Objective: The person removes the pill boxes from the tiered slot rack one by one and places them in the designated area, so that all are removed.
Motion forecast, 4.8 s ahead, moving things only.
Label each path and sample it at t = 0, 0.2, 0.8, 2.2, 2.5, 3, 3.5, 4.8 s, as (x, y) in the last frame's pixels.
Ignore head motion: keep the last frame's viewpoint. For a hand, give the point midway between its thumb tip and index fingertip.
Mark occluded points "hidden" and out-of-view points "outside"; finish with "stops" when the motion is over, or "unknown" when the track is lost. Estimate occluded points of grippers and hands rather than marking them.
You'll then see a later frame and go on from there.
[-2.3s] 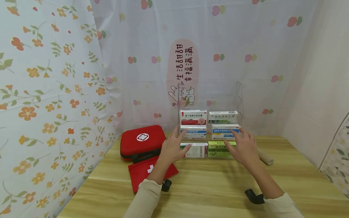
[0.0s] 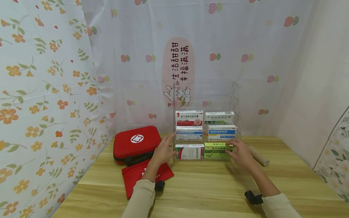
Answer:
yellow-green pill box: (218, 150) (218, 150) (218, 150) (218, 147) (219, 148) (219, 145) (219, 144) (216, 160)
right hand: (229, 149) (230, 151) (228, 152) (231, 148) (232, 148) (230, 147) (229, 146) (227, 158)

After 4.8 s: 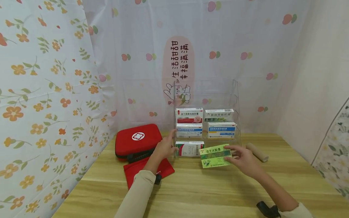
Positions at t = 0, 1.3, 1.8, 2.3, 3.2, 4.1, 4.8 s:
yellow-green pill box: (215, 156) (207, 163) (201, 164) (195, 165) (192, 165) stops
right hand: (227, 154) (217, 160) (211, 162) (205, 164) (202, 162) (204, 163) (207, 155)

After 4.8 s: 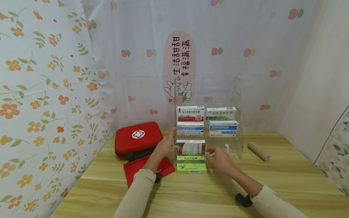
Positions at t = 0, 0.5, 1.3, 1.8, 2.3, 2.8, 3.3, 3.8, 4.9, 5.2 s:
white pill box with pink and green bands: (191, 147) (191, 147) (191, 147) (191, 146) (191, 145) (192, 143) (192, 142) (194, 141) (204, 143) (207, 144)
right hand: (209, 154) (207, 152) (201, 151) (202, 151) (203, 148) (204, 147) (204, 146) (206, 146) (218, 146) (222, 146)

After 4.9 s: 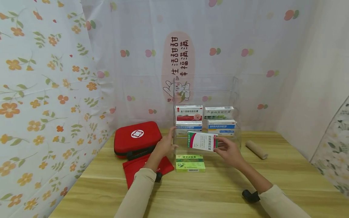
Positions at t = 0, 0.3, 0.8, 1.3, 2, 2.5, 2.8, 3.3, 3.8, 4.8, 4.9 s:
white pill box with pink and green bands: (203, 142) (206, 143) (212, 149) (218, 151) (222, 155) (223, 157) (224, 160) (223, 161) (221, 160) stops
right hand: (216, 144) (220, 145) (228, 150) (235, 153) (238, 154) (240, 155) (239, 156) (238, 161) (237, 161) stops

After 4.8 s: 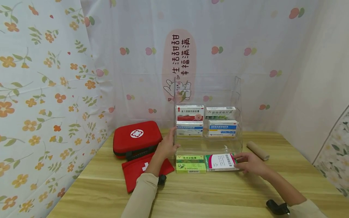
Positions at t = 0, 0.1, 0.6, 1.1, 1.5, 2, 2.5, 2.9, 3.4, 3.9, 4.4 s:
right hand: (236, 164) (237, 164) (238, 163) (236, 157) (234, 152) (224, 146) (217, 141) (208, 137) (200, 134) (198, 132) (198, 131)

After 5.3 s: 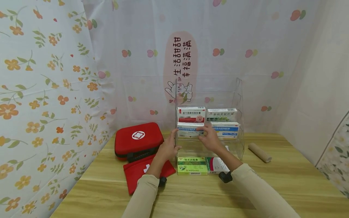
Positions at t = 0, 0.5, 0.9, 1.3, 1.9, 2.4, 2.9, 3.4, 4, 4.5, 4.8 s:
white and blue pill box: (191, 130) (191, 130) (191, 128) (191, 126) (192, 124) (197, 122) (200, 125) (201, 131) (200, 142) (200, 153) (201, 160)
right hand: (199, 134) (199, 134) (200, 132) (200, 130) (202, 128) (207, 126) (212, 129) (215, 135) (215, 144) (215, 154) (214, 161)

